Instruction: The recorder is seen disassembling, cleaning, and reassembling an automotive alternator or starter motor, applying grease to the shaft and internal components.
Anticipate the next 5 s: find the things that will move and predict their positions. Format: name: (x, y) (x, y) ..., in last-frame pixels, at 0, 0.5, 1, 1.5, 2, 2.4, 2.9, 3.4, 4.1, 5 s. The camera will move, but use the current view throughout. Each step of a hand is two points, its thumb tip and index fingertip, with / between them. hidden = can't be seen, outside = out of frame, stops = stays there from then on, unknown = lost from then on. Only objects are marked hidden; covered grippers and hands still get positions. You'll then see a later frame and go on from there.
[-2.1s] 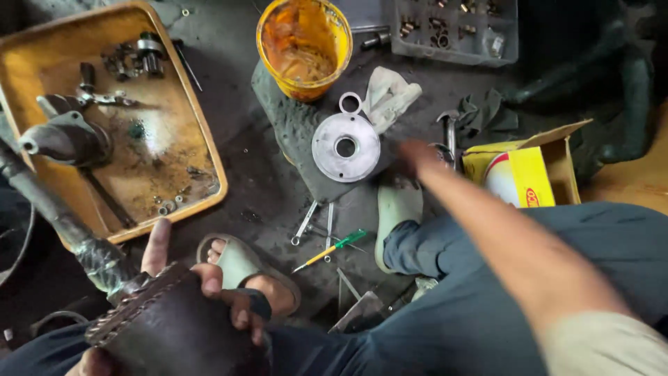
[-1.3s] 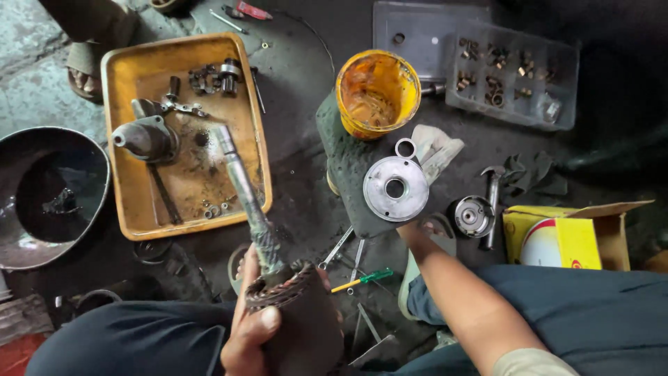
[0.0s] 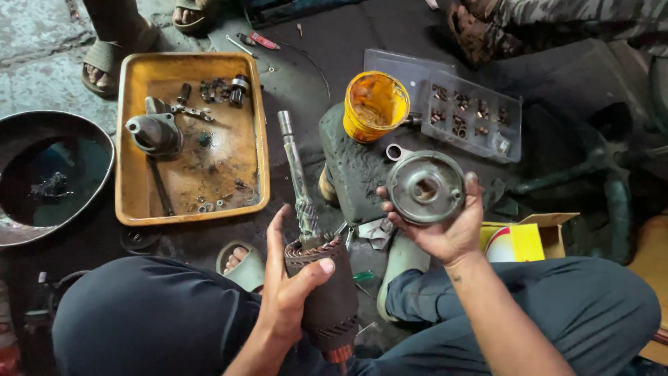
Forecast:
starter armature with shaft: (319, 269) (325, 269) (325, 266) (325, 267) (328, 267) (331, 264) (387, 179) (396, 145) (395, 148) (392, 144)
round metal bearing plate: (425, 189) (386, 199) (387, 195) (387, 195) (387, 195) (387, 195) (413, 183) (468, 192) (463, 184) (466, 185)
small metal bushing ring: (394, 151) (394, 151) (394, 151) (391, 162) (416, 181) hidden hidden hidden hidden hidden
left hand: (322, 264)/(292, 209) (341, 265)/(294, 207) (348, 266)/(292, 204) (344, 270)/(291, 211) (347, 270)/(293, 209) (352, 269)/(295, 209) (417, 194)/(347, 126) (421, 153)/(362, 101) (424, 162)/(350, 100) (420, 160)/(347, 99)
right hand: (474, 173)/(406, 168) (367, 222)/(401, 168) (391, 172)/(422, 142) (393, 157)/(404, 132) (419, 184)/(413, 178) (427, 184)/(425, 196) (406, 188)/(421, 176) (478, 194)/(482, 186) (477, 183)/(482, 184) (481, 184)/(486, 182)

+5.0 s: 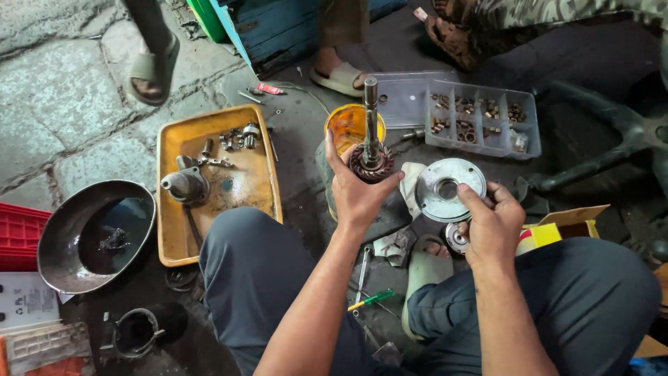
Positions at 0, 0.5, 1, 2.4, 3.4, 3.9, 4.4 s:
starter armature with shaft: (371, 164) (373, 164) (378, 164) (355, 187) stops
round metal bearing plate: (450, 190) (450, 191) (429, 189) (554, 182) (349, 234) (344, 237) (353, 231)
small metal bushing ring: hidden hidden (451, 222) (549, 238) (413, 249) (364, 236) hidden
left hand: (400, 174)/(324, 132) (402, 177)/(326, 132) (405, 179)/(333, 130) (375, 218)/(386, 150) (304, 211)/(348, 191) (314, 221)/(344, 195) (333, 221)/(349, 199)
right hand: (464, 187)/(470, 184) (463, 188)/(468, 183) (446, 190)/(446, 193) (580, 196)/(583, 195) (417, 224)/(402, 226) (361, 255)/(357, 217) (372, 259)/(355, 212)

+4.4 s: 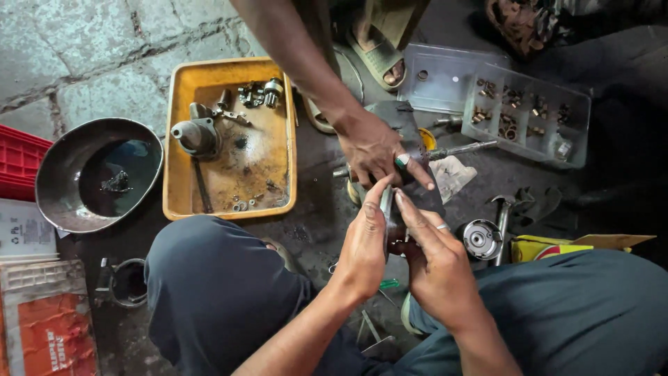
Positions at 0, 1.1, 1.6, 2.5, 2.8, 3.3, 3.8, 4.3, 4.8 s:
starter armature with shaft: (402, 159) (402, 159) (402, 159) (402, 159) (402, 159) (402, 159) (402, 159) (449, 163) (447, 158)
round metal bearing plate: (389, 217) (405, 227) (352, 228) (393, 237) (417, 246) (577, 154) (531, 160) (476, 157) (440, 159)
left hand: (372, 205)/(388, 180) (400, 240)/(399, 220) (353, 250)/(352, 229) (373, 278)/(364, 226) (401, 288)/(410, 245) (416, 241)/(419, 193) (417, 183)/(416, 139) (420, 183)/(419, 141) (417, 159)/(412, 139)
right hand: (406, 250)/(397, 197) (423, 238)/(409, 213) (359, 226)/(366, 197) (402, 251)/(393, 213) (470, 225)/(427, 221) outside/(595, 106) (581, 144)/(537, 132) (495, 134)/(487, 134) (452, 150)/(484, 166)

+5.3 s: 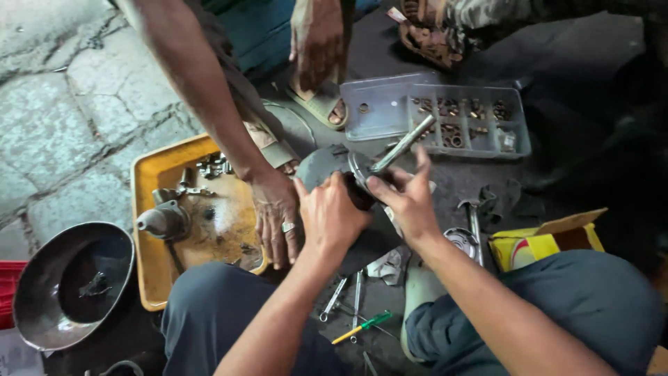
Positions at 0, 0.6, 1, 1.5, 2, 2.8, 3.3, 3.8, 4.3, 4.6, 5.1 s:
starter armature with shaft: (350, 190) (349, 212) (341, 219) (340, 219) (343, 212) (354, 216) (350, 219) stops
round metal bearing plate: (364, 176) (357, 191) (344, 196) (344, 196) (351, 179) (356, 194) (351, 198) (363, 200) (359, 203) stops
left hand: (368, 214)/(342, 188) (373, 221)/(347, 183) (363, 223)/(346, 191) (357, 219)/(341, 185) (370, 234)/(316, 195) (369, 231)/(345, 182) (365, 217)/(351, 180) (376, 226)/(352, 187) (374, 228)/(351, 193) (371, 228)/(350, 191) (373, 225)/(347, 186)
right hand: (373, 181)/(414, 145) (356, 226)/(418, 118) (334, 229)/(384, 126) (334, 223)/(377, 139) (340, 207)/(396, 110) (345, 220)/(408, 131) (348, 247)/(392, 174) (406, 201)/(410, 207) (398, 238)/(400, 242) (407, 186)/(405, 208) (391, 197)/(385, 166)

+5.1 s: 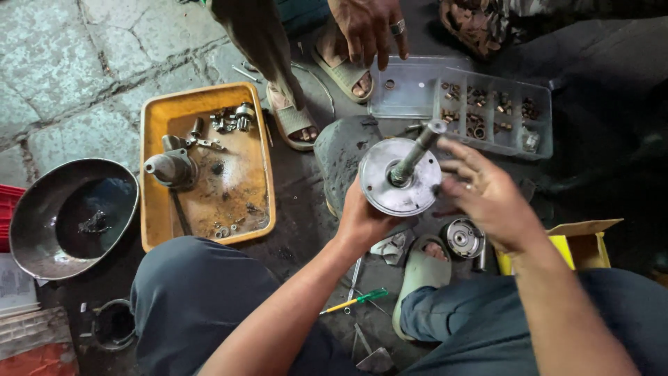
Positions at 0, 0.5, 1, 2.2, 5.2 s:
starter armature with shaft: (389, 194) (376, 175) (379, 179) (380, 198) (362, 185)
round metal bearing plate: (400, 176) (385, 160) (388, 167) (398, 172) (375, 161)
starter drive pinion gear: (244, 117) (244, 117) (244, 117) hidden (217, 157)
left hand: (414, 205)/(393, 161) (385, 202)/(358, 158) (390, 208)/(355, 171) (353, 211)/(346, 195) (228, 168)/(232, 142)
right hand: (444, 179)/(438, 145) (412, 168)/(399, 172) (413, 166)/(403, 175) (484, 244)/(485, 221) (410, 315)/(418, 310)

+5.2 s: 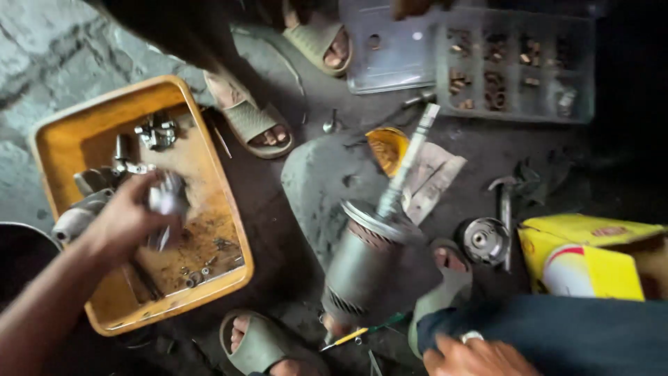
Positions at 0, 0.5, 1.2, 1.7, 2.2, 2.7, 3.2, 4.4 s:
starter armature with shaft: (365, 261) (365, 261) (371, 250) (390, 246) (395, 250) (395, 257) (394, 256) outside
round metal bearing plate: (382, 221) (382, 221) (382, 220) (406, 228) (412, 238) (412, 247) (412, 245) (442, 352)
starter drive pinion gear: (164, 207) (311, 371) (467, 254) (506, 198) (543, 177) (510, 203) (472, 214) (472, 337)
left hand: (181, 221)/(181, 179) outside/(331, 352) (375, 295)/(336, 256) (399, 291)/(361, 225) (399, 300)/(372, 229) (391, 302)/(380, 230) (399, 299)/(381, 242) outside/(438, 352)
right hand: outside/(452, 368) (452, 362)/(446, 331) (456, 298)/(457, 225) (511, 214)/(515, 195) (582, 157)/(565, 170) (514, 174)/(515, 191) (480, 194)/(481, 214) outside/(412, 318)

